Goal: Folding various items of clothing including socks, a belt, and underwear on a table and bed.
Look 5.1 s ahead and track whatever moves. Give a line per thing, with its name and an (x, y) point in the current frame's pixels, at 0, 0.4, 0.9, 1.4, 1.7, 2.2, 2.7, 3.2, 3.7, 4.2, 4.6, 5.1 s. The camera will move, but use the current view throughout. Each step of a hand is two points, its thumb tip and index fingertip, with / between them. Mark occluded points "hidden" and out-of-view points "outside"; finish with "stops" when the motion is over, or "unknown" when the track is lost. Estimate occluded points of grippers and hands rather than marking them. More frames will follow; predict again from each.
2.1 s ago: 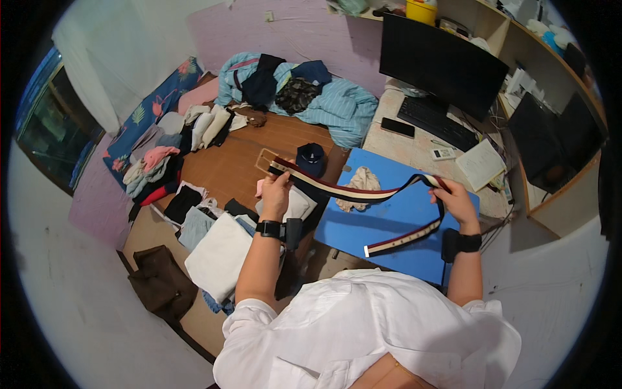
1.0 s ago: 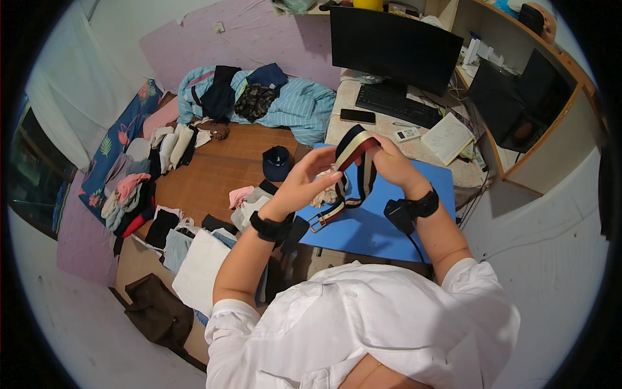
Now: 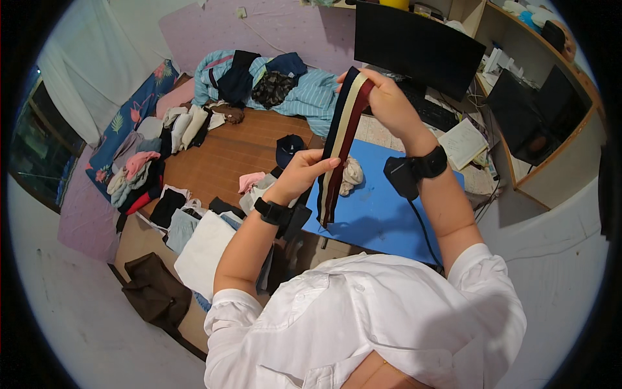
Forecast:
striped canvas belt: (342, 131) (347, 146) (335, 166) (347, 164) (345, 168) (351, 159) (336, 176) (300, 181) (251, 214) (236, 195) (218, 202) (225, 210)
left hand: (336, 160)/(344, 162) (332, 175)/(336, 169) (326, 149)/(329, 132) (344, 146)/(348, 123) (344, 144)/(347, 123) (342, 144)/(341, 124) (334, 153)/(333, 132) (276, 155)/(266, 140) (234, 205)/(223, 198) (216, 216)/(213, 214) (194, 216)/(194, 214) (204, 206)/(204, 205)
right hand: (357, 84)/(343, 82) (387, 88)/(377, 88) (356, 192)/(354, 196) (352, 168)/(348, 170) (337, 203)/(333, 206) (354, 158)/(347, 140) (347, 156)/(331, 154) (312, 205)/(307, 206) (265, 222)/(261, 221) (246, 200)/(243, 201) (221, 204)/(221, 204) (239, 217)/(244, 223)

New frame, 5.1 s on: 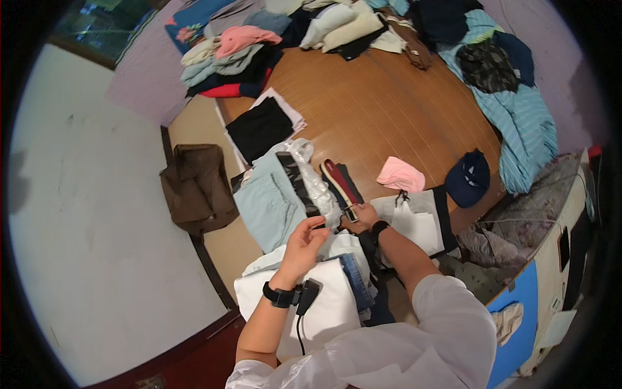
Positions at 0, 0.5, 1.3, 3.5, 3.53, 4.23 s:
pink underwear: (400, 175) (398, 174) (404, 279) (475, 362) (475, 361) (480, 378)
left hand: (327, 233)/(326, 220) (351, 227)/(349, 214) (419, 287)/(413, 248) (461, 345)/(477, 334) (466, 340)/(481, 330) (503, 349)/(496, 346)
right hand: (352, 204)/(353, 213) (394, 189)/(393, 186) (422, 255)/(413, 237) (484, 370)/(487, 369) (483, 369)/(485, 369) (495, 372)/(500, 367)

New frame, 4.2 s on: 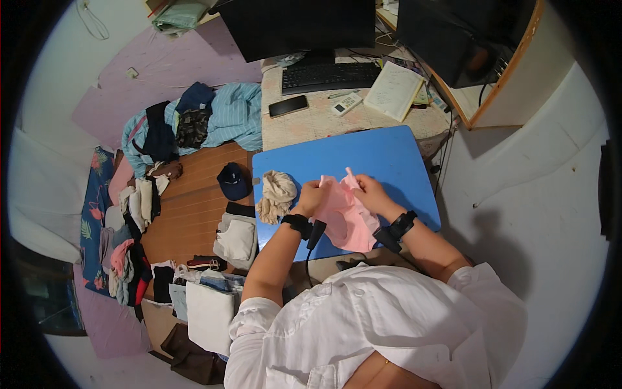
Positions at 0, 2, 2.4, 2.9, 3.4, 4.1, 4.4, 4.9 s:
pink underwear: (345, 212) (303, 197) (316, 197) (326, 206) (329, 209) (324, 196) (337, 190) (343, 159)
left hand: (329, 183)/(328, 190) (275, 182)/(281, 187) (290, 185)/(293, 186) (297, 197)/(300, 192) (302, 205)/(302, 198) (295, 189)/(292, 176) (301, 190)/(305, 182) (309, 173)/(313, 161)
right hand: (354, 190)/(353, 184) (338, 190)/(340, 181) (352, 181)/(355, 177) (360, 189)/(355, 181) (363, 184)/(361, 179) (360, 176)/(359, 169) (371, 168)/(368, 163) (380, 157)/(375, 142)

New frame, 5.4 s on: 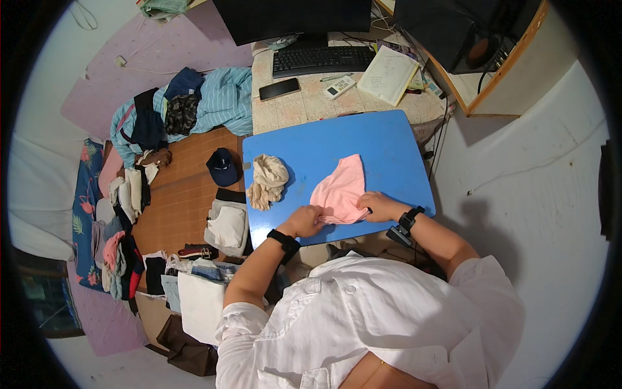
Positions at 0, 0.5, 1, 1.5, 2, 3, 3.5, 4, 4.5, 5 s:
pink underwear: (341, 193) (341, 194) (342, 187) (338, 183) (329, 191) (215, 256) (161, 275) (176, 293) (182, 298) (173, 293)
left hand: (322, 225)/(326, 214) (319, 188)/(319, 193) (322, 188)/(313, 182) (351, 212)/(346, 188) (326, 210)/(329, 199) (209, 260)/(200, 257) (167, 279)/(167, 274) (184, 304)/(184, 304) (193, 293)/(193, 296) (174, 256)/(174, 253)
right hand: (368, 216)/(361, 211) (365, 187)/(366, 188) (360, 168)/(364, 170) (349, 188)/(347, 175) (352, 216)/(344, 199) (218, 243)/(225, 244) (174, 279)/(167, 276) (195, 240)/(196, 242) (207, 240)/(210, 241) (226, 203)/(227, 200)

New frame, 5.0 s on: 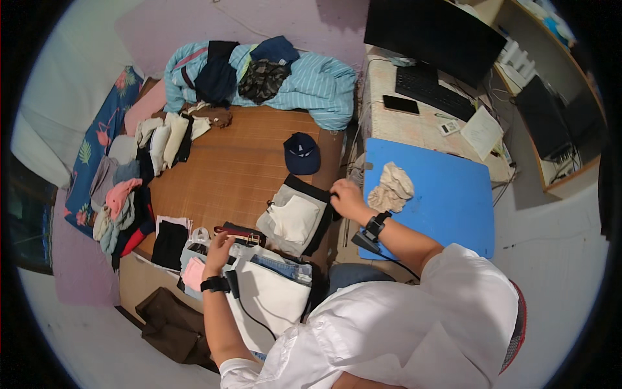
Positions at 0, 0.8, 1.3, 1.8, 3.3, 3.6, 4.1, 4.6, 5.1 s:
beige sock: (393, 186) (390, 212) (432, 203) (442, 193) (455, 214) (465, 204) (461, 223) (477, 218) (482, 208)
left hand: (232, 238)/(228, 233) (385, 228)/(377, 219) (420, 196)/(424, 192) (418, 175)/(421, 173) (404, 166)/(409, 174) (412, 180)/(407, 178) (441, 200)/(437, 189) (440, 201)/(439, 200) (421, 208)/(422, 206)
right hand: (335, 197)/(334, 194) (395, 208)/(393, 206) (431, 201)/(432, 201) (442, 196)/(440, 194) (446, 208)/(439, 209) (466, 188)/(451, 185) (459, 186)/(454, 182) (450, 196)/(450, 185) (468, 181)/(461, 180)

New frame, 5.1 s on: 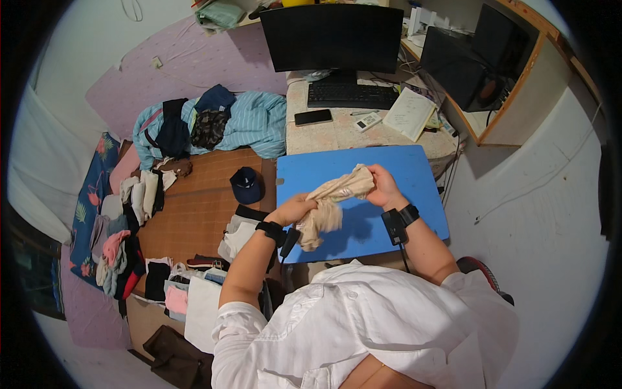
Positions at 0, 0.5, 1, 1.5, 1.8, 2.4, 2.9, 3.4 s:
beige sock: (342, 187) (344, 187) (338, 212) (334, 214) (348, 210) (335, 221) stops
beige sock: (324, 220) (323, 223) (322, 201) (320, 204) (324, 204) (313, 216) (316, 188) (321, 191)
left hand: (318, 205)/(324, 203) (315, 208)/(323, 202) (308, 226)/(307, 207) (305, 229)/(305, 219) (309, 235)/(310, 229) (293, 228)/(285, 224) (274, 186)/(279, 184) (278, 180)/(285, 176)
right hand: (366, 166)/(356, 167) (374, 162)/(362, 168) (375, 215)/(377, 210) (356, 214)/(358, 212) (381, 197)/(380, 204) (329, 208)/(333, 198) (350, 178)/(349, 177) (365, 186)/(362, 180)

